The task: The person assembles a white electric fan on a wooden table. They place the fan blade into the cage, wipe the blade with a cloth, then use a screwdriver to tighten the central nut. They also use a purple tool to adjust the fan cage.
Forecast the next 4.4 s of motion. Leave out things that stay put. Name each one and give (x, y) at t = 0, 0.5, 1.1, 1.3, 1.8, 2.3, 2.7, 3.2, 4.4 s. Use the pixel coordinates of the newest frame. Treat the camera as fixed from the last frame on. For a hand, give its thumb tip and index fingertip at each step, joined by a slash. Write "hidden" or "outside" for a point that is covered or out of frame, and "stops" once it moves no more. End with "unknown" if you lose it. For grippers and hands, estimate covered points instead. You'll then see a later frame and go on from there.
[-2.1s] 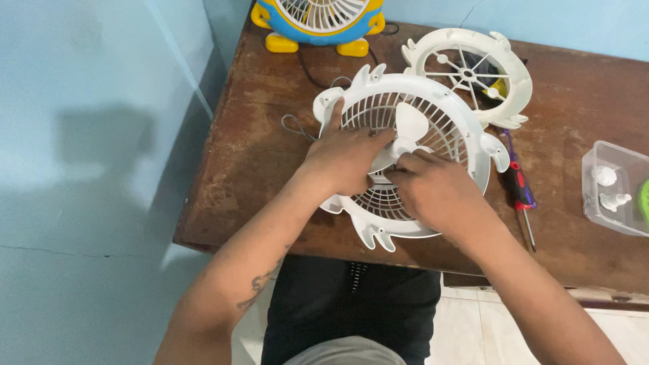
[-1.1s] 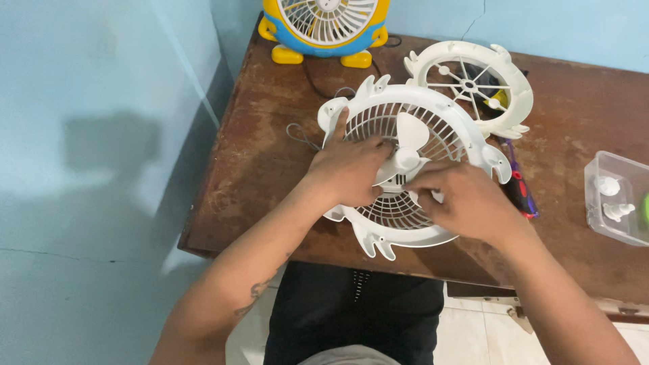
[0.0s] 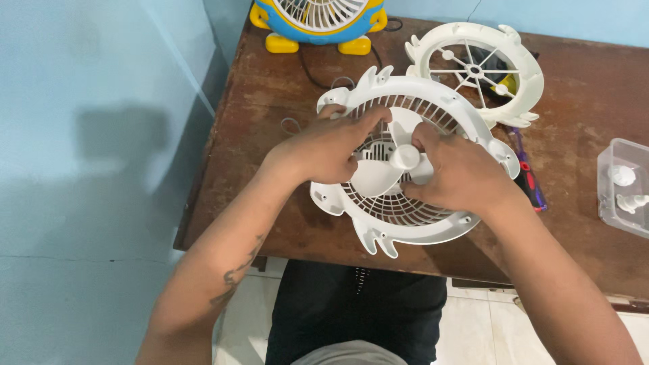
left hand: (349, 163)/(389, 112) (345, 166)/(378, 106) (341, 168)/(377, 106) (344, 164)/(381, 105) (345, 166)/(389, 102) (350, 170)/(394, 99) (345, 173)/(389, 101) (342, 169)/(388, 102) (364, 166)/(399, 104)
right hand: (408, 193)/(417, 142) (413, 190)/(408, 139) (412, 191)/(410, 137) (417, 190)/(410, 137) (416, 182)/(412, 124) (425, 159)/(426, 131) (438, 198)/(421, 139) (410, 182)/(422, 128) (405, 200)/(415, 153)

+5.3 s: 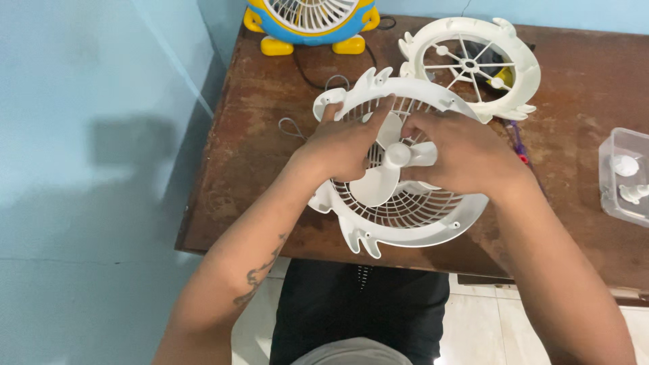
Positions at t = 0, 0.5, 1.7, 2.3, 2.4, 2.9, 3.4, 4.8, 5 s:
white three-blade fan propeller: (398, 155) (392, 158) (416, 123) (416, 123) (416, 123) (416, 129) (411, 126) (393, 142) (395, 140)
white fan cage with grille: (402, 162) (398, 166) (406, 143) stops
dark gray and yellow cloth: (492, 71) (492, 71) (492, 71) (492, 71) (492, 71) (492, 71) outside (443, 126) (444, 125)
left hand: (350, 164)/(383, 96) (359, 151)/(361, 97) (406, 205)/(405, 191) (469, 181)/(477, 155) (473, 172)/(482, 144) (418, 131)/(434, 104) (377, 145)/(387, 139) (384, 179)/(373, 161) (384, 179)/(375, 161)
right hand: (405, 179)/(403, 134) (431, 176)/(430, 142) (489, 208)/(505, 190) (549, 104)/(544, 91) (551, 96)/(546, 82) (527, 62)/(534, 58) outside (428, 159)/(416, 118) (430, 146)/(419, 127)

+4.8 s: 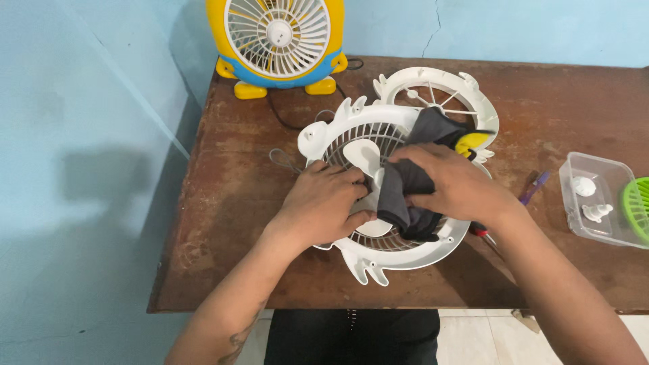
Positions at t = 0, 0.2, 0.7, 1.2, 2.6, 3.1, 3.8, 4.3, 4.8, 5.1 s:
white three-blade fan propeller: (377, 185) (380, 183) (376, 178) (377, 171) (378, 177) (381, 176) (385, 177) (390, 180) (389, 176) (392, 183)
dark gray and yellow cloth: (424, 177) (423, 173) (416, 162) (411, 146) (401, 162) (407, 163) (411, 145) (366, 147) (390, 123) (397, 153)
left hand: (371, 219)/(359, 201) (371, 218)/(361, 201) (371, 215)/(361, 197) (379, 217)/(355, 198) (381, 221)/(361, 196) (379, 221)/(361, 196) (379, 222)/(367, 195) (385, 236)/(366, 198) (368, 221)/(368, 186) (344, 199)/(373, 183)
right hand: (411, 197)/(397, 160) (411, 183)/(400, 166) (412, 190)/(398, 156) (410, 198)/(402, 169) (419, 186)/(415, 159) (415, 190)/(409, 164) (438, 167)/(431, 151) (387, 153)/(366, 129) (411, 124)/(405, 102) (417, 166)/(385, 150)

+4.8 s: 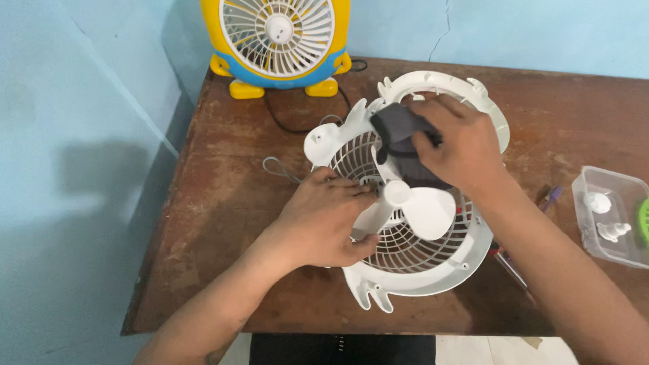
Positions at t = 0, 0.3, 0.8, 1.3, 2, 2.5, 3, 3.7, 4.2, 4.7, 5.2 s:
dark gray and yellow cloth: (410, 144) (412, 178) (430, 168) (433, 167) (438, 188) (440, 181) (441, 197) (447, 192) (411, 217) (430, 196) (435, 203)
left hand: (371, 240)/(371, 201) (345, 214)/(377, 197) (345, 206)/(377, 187) (345, 208)/(376, 188) (348, 203)/(374, 185) (376, 211)/(375, 191) (377, 210)/(376, 192) (375, 215)/(376, 193) (375, 217)/(374, 197) (377, 225)/(376, 193) (376, 213)/(379, 194)
right hand: (421, 134)/(416, 110) (426, 180)/(392, 162) (438, 160)/(414, 131) (440, 151)/(435, 123) (443, 171)/(425, 153) (441, 168)/(431, 141) (430, 195)/(414, 178) (444, 187)/(431, 168) (412, 229)/(408, 216) (430, 216)/(422, 196) (428, 226)/(412, 204)

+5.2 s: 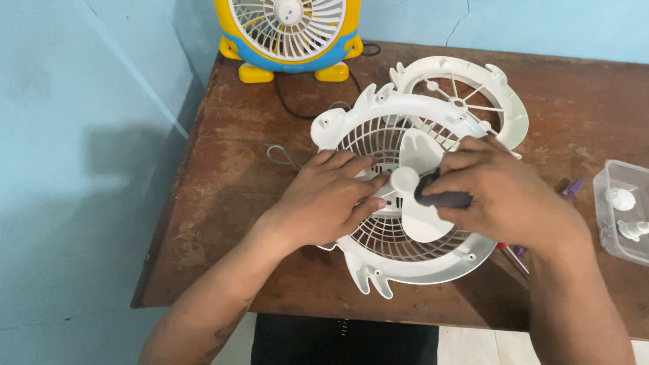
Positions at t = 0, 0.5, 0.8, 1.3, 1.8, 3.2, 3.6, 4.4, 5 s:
dark gray and yellow cloth: (441, 194) (469, 180) (543, 133) (463, 154) (439, 168) (484, 159) (465, 188) (588, 118) (552, 139)
red and black screwdriver: (504, 246) (504, 246) (504, 246) (504, 246) (504, 246) (504, 246) (504, 246) (504, 246) (524, 272)
left hand: (380, 204)/(383, 184) (370, 186)/(388, 165) (383, 213)/(395, 171) (378, 210)/(407, 196) (381, 218)/(397, 192) (379, 213)/(400, 190) (382, 217)/(400, 192) (382, 235)/(402, 182) (382, 236)/(414, 169)
right hand: (434, 217)/(418, 195) (493, 151)/(479, 133) (588, 115)/(578, 85) (421, 173)/(410, 157) (431, 169)/(420, 148) (442, 191)/(433, 183) (451, 173)/(445, 156) outside (477, 229)/(480, 193)

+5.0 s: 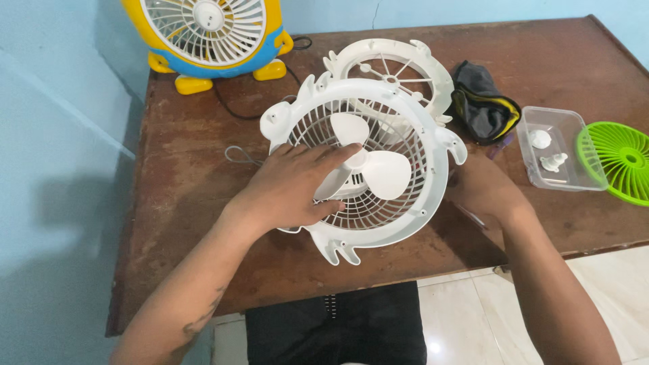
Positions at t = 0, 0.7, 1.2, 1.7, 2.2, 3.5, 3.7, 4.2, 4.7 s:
red and black screwdriver: (467, 211) (303, 117) (265, 98) (276, 110) (234, 112) (211, 115) (170, 101) (294, 145) (288, 167)
left hand: (344, 208)/(362, 139) (344, 183)/(356, 157) (335, 191)/(356, 156) (328, 185)/(358, 150) (330, 173)/(347, 151) (330, 181)/(348, 154) (332, 180)/(348, 155) (329, 185)/(355, 148) (336, 190)/(356, 150)
right hand: (432, 188)/(430, 155) (375, 157)/(374, 124) (368, 159)/(346, 127) (360, 153)/(353, 121) (356, 167)/(331, 139) (351, 147)/(334, 137) (364, 155)/(333, 146) (360, 152)/(371, 132) (357, 159)/(369, 139)

